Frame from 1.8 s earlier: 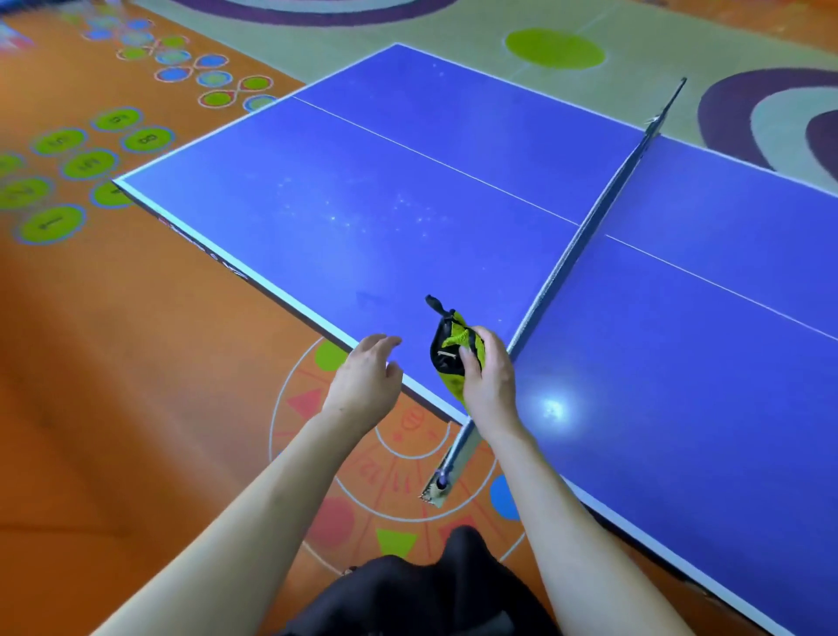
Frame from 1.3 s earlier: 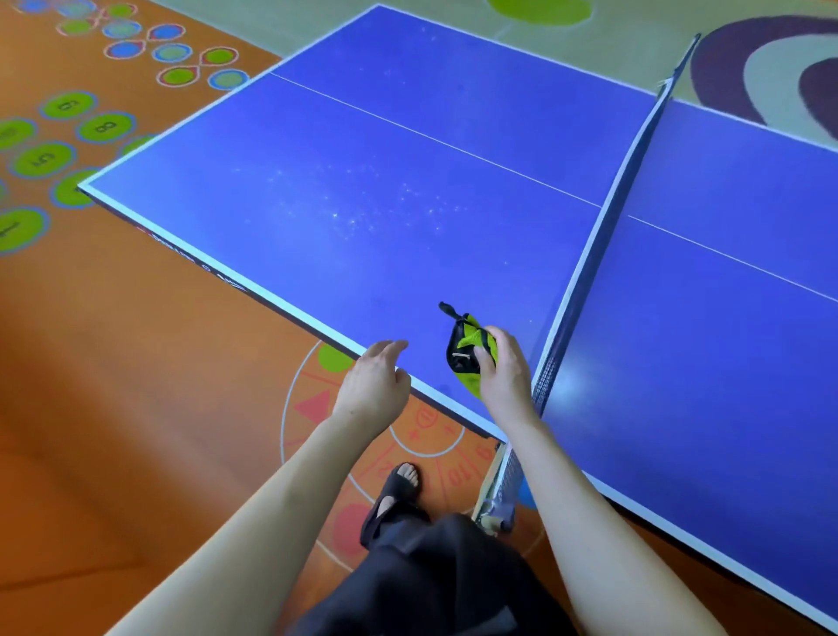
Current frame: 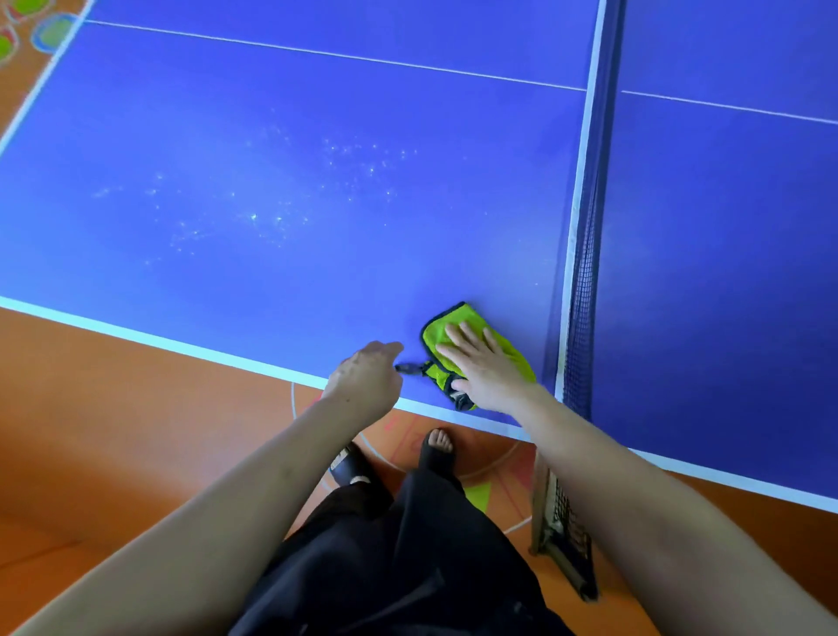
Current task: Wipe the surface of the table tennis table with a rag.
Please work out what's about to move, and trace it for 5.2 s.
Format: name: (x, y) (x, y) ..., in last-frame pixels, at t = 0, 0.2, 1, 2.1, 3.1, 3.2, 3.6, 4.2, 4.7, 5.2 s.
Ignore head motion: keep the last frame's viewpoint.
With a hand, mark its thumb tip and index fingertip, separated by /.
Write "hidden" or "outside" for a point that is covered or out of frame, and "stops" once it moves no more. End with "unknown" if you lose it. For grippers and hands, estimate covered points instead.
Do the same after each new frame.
green rag with black trim: (471, 351) (473, 354) (477, 373) (482, 385) (529, 211) (534, 180) (546, 101) (525, 128) (505, 123) (454, 259)
left hand: (386, 369)/(400, 344) (394, 366)/(407, 341) (413, 389)/(427, 363) (394, 389)/(410, 359) (457, 217)/(467, 193) (460, 197)/(469, 173) (452, 174)/(459, 151) (443, 165)/(449, 147) (421, 179)/(426, 150) (381, 233)/(391, 206)
right hand: (455, 381)/(442, 341) (457, 379)/(439, 344) (472, 384)/(463, 354) (464, 372)/(516, 360) (517, 192)/(560, 188) (523, 162)/(564, 157) (536, 82)/(574, 75) (514, 112)/(550, 104) (490, 111)/(524, 99) (437, 247)/(476, 234)

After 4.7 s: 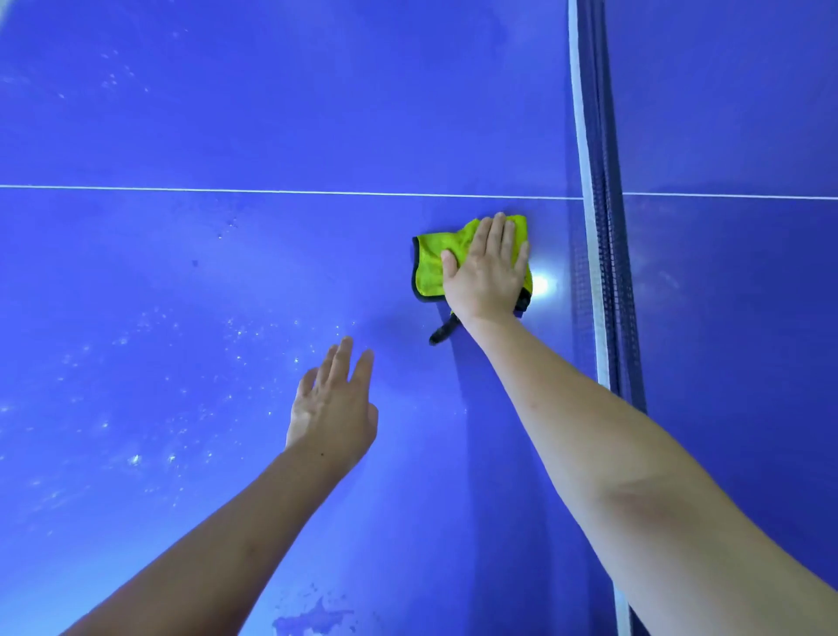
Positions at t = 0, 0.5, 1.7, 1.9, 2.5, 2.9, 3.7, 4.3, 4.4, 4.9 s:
green rag with black trim: (471, 262) (430, 499) (409, 225) (406, 236) (326, 473) (303, 503) (324, 215) (253, 417) (230, 469) (219, 463)
left hand: (362, 395)/(363, 344) (310, 505)/(321, 448) (279, 326)/(286, 287) (260, 352)/(269, 313) (181, 524)/(197, 469) (132, 542)/(156, 487) (178, 345)/(194, 309) (92, 497)/(115, 447) (61, 547)/(89, 493) (29, 538)/(57, 482)
right hand: (448, 253)/(492, 226) (402, 487)/(456, 451) (381, 210)/(427, 187) (378, 225)/(424, 200) (295, 459)/(350, 426) (274, 482)/(331, 452) (297, 202)/(338, 179) (224, 406)/(272, 374) (201, 457)/(253, 423) (191, 442)/(243, 415)

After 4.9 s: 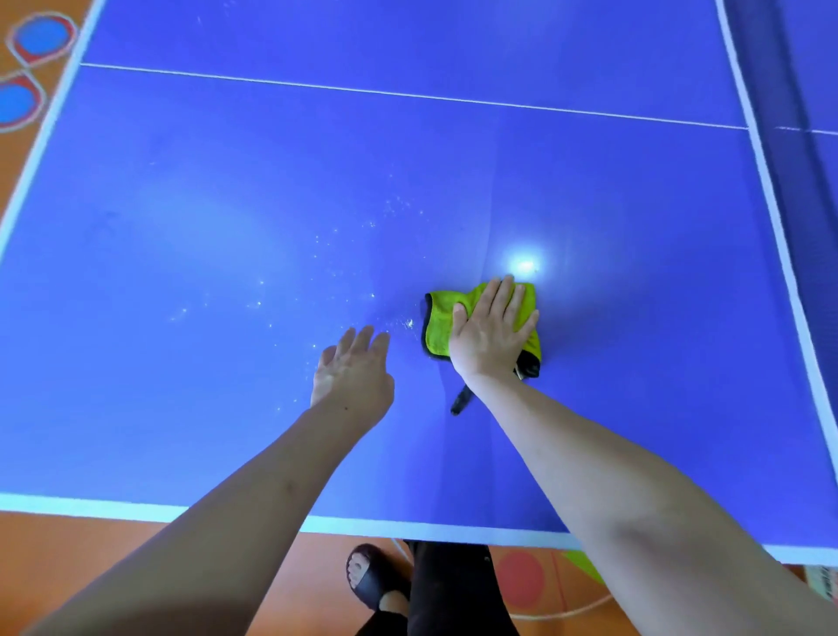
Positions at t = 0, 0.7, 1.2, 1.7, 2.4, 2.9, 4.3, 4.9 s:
green rag with black trim: (482, 328) (464, 117) (460, 192) (456, 327) (467, 343) (547, 239) (628, 146) (449, 133)
left hand: (377, 367)/(381, 327) (390, 227)/(390, 194) (374, 278)/(370, 246) (355, 359)/(355, 318) (355, 382)/(356, 341) (487, 305)/(481, 272) (528, 187)/(529, 161) (392, 181)/(391, 153)
right hand: (461, 308)/(499, 288) (447, 102)/(475, 84) (436, 188)/(461, 162) (427, 331)/(440, 288) (443, 326)/(461, 296) (524, 233)/(515, 212) (609, 130)/(613, 114) (432, 136)/(423, 119)

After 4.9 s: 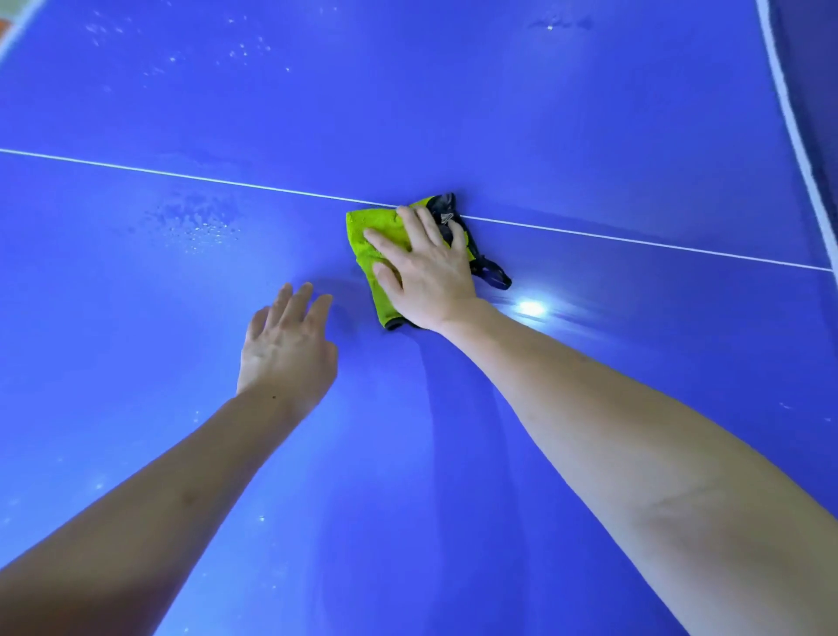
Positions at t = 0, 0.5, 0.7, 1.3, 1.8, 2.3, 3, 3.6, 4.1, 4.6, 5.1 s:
green rag with black trim: (410, 258) (657, 297) (788, 308) (729, 329) (395, 293) (513, 331) outside (513, 359) (393, 402) (761, 437) outside
left hand: (315, 337)/(320, 291) (571, 360)/(574, 320) (666, 373)/(667, 332) (556, 393)/(559, 345) (261, 438)/(270, 383) (410, 439)/(412, 389) (721, 478)/(721, 432) (354, 490)/(359, 433) (268, 536)/(272, 472) (651, 524)/(646, 465) (715, 566)/(712, 508)
right hand: (384, 264)/(377, 237) (647, 306)/(630, 275) (772, 309)/(760, 280) (697, 316)/(714, 292) (357, 306)/(357, 274) (498, 350)/(484, 313) (811, 407)/(823, 370) (466, 366)/(483, 324) (371, 431)/(358, 387) (738, 452)/(727, 404) (821, 511)/(829, 467)

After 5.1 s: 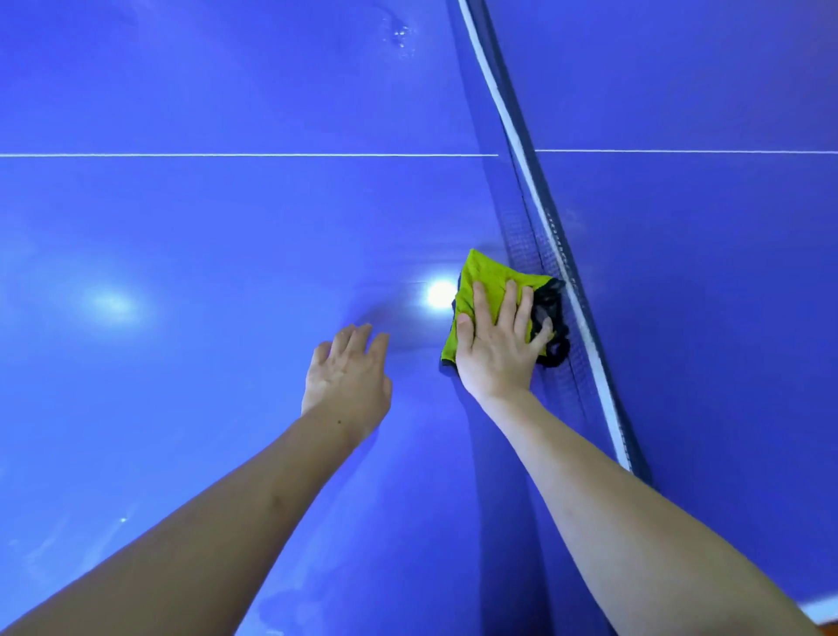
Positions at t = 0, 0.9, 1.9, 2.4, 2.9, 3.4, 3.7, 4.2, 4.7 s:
green rag with black trim: (503, 315) (91, 379) (526, 341) (400, 382) (78, 438) (273, 419) (466, 371) (504, 417) (325, 461)
left hand: (376, 368)/(380, 331) outside (432, 413)/(433, 371) (218, 508)/(225, 452) outside (139, 583)/(149, 516) (367, 510)/(372, 456) (375, 544)/(378, 488) (200, 621)/(204, 557)
right hand: (469, 317)/(483, 289) (64, 408)/(58, 374) (501, 354)/(505, 320) (359, 390)/(381, 353) (29, 477)/(39, 432) (260, 443)/(246, 407) (452, 388)/(442, 352) (478, 432)/(476, 390) (302, 467)/(293, 438)

